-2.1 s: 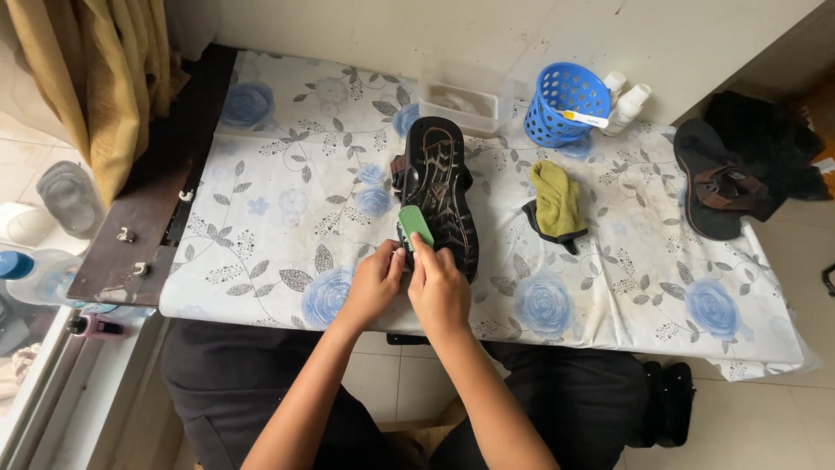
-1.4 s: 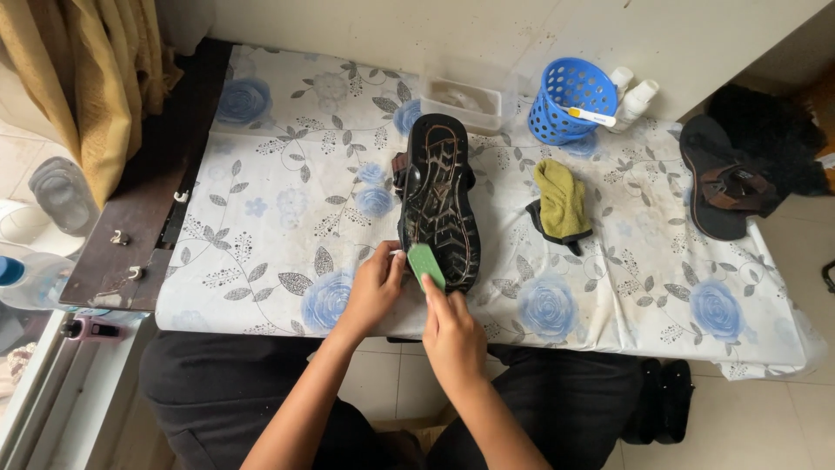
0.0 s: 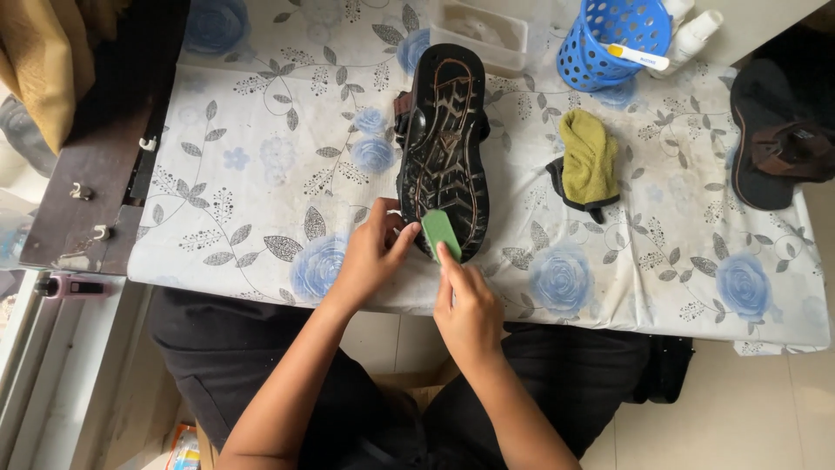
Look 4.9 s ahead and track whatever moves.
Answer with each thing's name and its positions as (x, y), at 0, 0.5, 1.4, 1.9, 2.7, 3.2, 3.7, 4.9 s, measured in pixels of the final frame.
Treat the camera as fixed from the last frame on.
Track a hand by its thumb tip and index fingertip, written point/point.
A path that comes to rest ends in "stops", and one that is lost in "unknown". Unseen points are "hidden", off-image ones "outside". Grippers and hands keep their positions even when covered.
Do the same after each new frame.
green scrub brush: (441, 235) (436, 255) (408, 191) (438, 172) (445, 219) (457, 204) (456, 190) (466, 214)
left hand: (417, 225)/(405, 209) (405, 220)/(407, 211) (392, 213)/(407, 203) (412, 217)/(405, 200) (419, 218)/(403, 204) stops
right hand: (446, 271)/(437, 246) (440, 295)/(433, 267) (411, 230)/(402, 201) (443, 205)/(439, 180) (444, 269)/(442, 227) (455, 249)/(455, 212) (459, 227)/(459, 192) (461, 259)/(464, 218)

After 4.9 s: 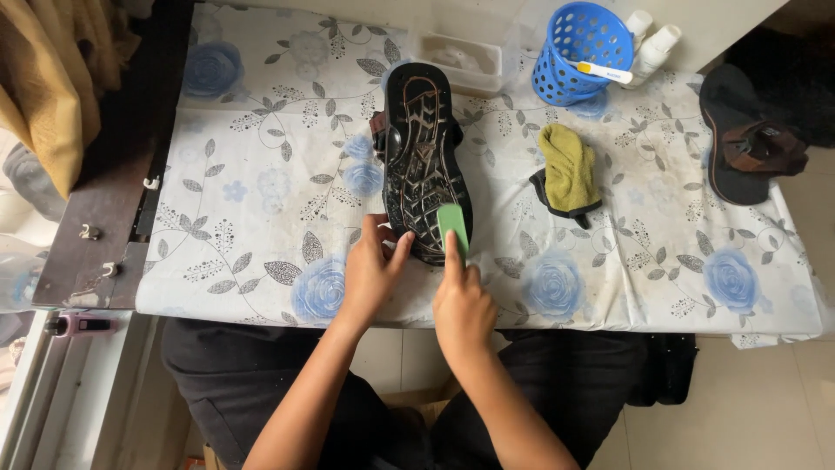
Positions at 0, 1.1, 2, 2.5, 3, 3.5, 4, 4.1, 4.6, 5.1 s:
green scrub brush: (453, 228) (442, 203) (460, 258) (455, 228) (453, 218) (450, 219) (459, 217) (458, 204) (464, 206) (440, 241)
right hand: (452, 272)/(452, 233) (441, 238)/(443, 204) (459, 296)/(461, 267) (453, 266)/(460, 235) (452, 248)/(454, 225) (445, 252)/(450, 227) (455, 251)/(459, 224) (451, 237)/(458, 211) (462, 241)/(466, 211) (442, 286)/(440, 251)

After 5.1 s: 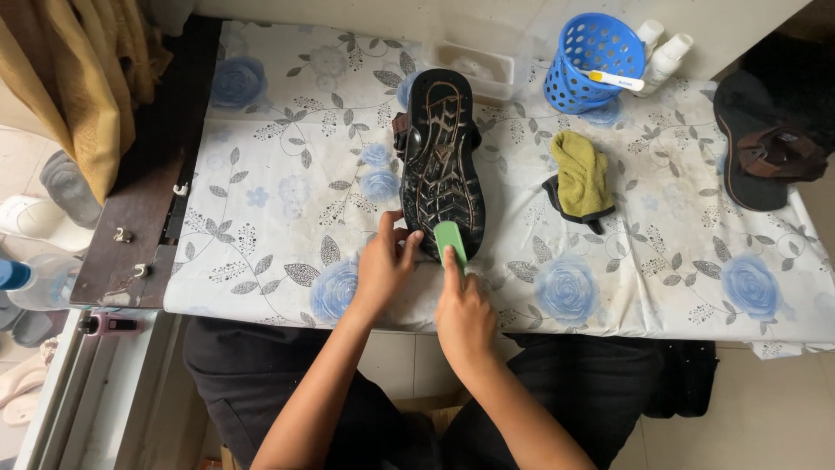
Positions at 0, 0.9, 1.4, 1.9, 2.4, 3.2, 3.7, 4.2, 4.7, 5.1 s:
green scrub brush: (450, 243) (443, 250) (425, 196) (426, 225) (439, 265) (426, 217) (433, 270) (422, 215) (442, 188) (452, 270)
left hand: (420, 234)/(405, 217) (419, 234)/(406, 217) (415, 236)/(406, 219) (411, 236)/(407, 220) (410, 233)/(407, 219) (410, 232)/(405, 219) (403, 225)/(409, 217) (410, 225)/(411, 216) (426, 236)/(407, 220) (426, 233)/(408, 223)
right hand: (452, 286)/(450, 253) (445, 297)/(442, 255) (425, 234)/(424, 202) (426, 268)/(424, 229) (441, 308)/(436, 271) (426, 257)/(425, 220) (442, 311)/(432, 276) (424, 251)/(420, 220) (440, 226)/(441, 190) (457, 310)/(451, 274)

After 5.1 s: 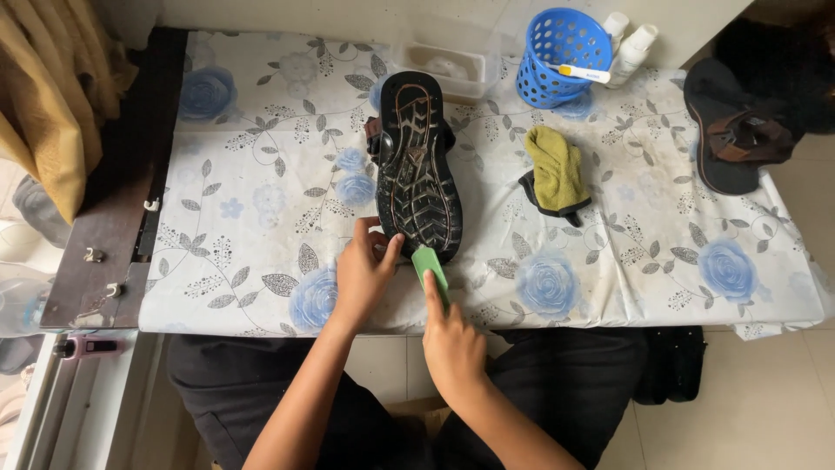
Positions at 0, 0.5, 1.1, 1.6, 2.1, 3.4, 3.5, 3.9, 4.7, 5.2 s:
green scrub brush: (429, 272) (411, 212) (429, 195) (428, 201) (443, 239) (454, 236) (451, 194) (456, 261) (458, 223) (450, 264)
right hand: (437, 311)/(428, 275) (415, 254)/(411, 215) (428, 226)/(430, 199) (431, 232)/(431, 202) (443, 270)/(443, 244) (455, 270)/(456, 239) (452, 226)/(455, 198) (454, 307)/(457, 266) (458, 261)/(461, 223) (451, 310)/(450, 266)

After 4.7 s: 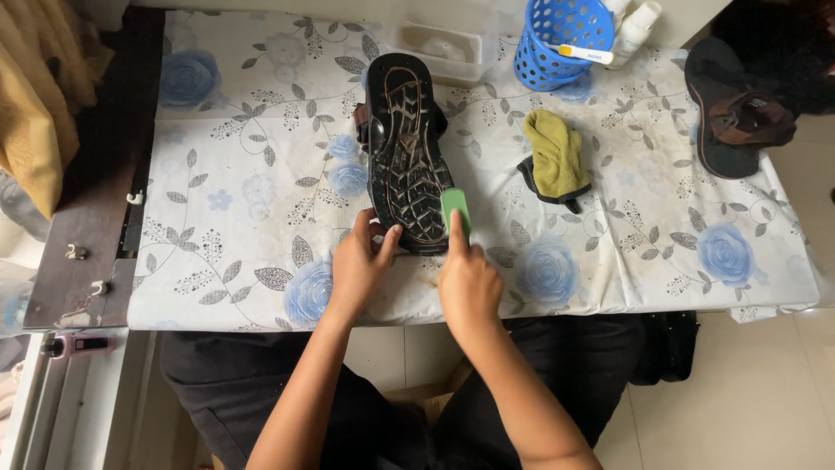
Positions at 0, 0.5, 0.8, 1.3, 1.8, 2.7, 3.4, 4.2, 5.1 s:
green scrub brush: (455, 213) (448, 254) (446, 190) (427, 232) (424, 243) (428, 256) (451, 232) (447, 210) (439, 193)
right hand: (456, 251)/(458, 213) (450, 302)/(448, 257) (448, 231)/(451, 192) (430, 278)/(425, 234) (425, 283)/(421, 245) (431, 294)/(424, 258) (455, 269)/(453, 235) (448, 245)/(445, 212) (448, 224)/(444, 196)

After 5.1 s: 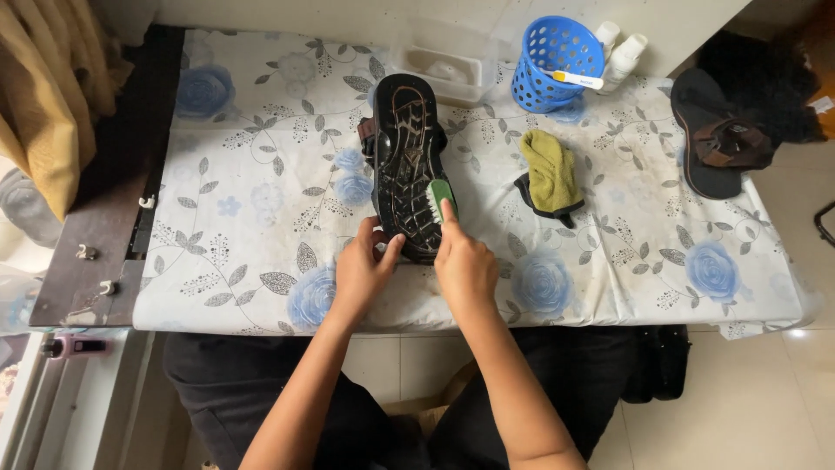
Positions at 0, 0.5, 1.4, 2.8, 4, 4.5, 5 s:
green scrub brush: (441, 202) (422, 214) (422, 240) (449, 261) (453, 258) (454, 256) (441, 221)
right hand: (450, 232)/(446, 206) (425, 250)/(423, 215) (427, 281)/(422, 244) (447, 306)/(449, 261) (453, 300)/(454, 259) (454, 301)/(454, 261) (446, 250)/(443, 222)

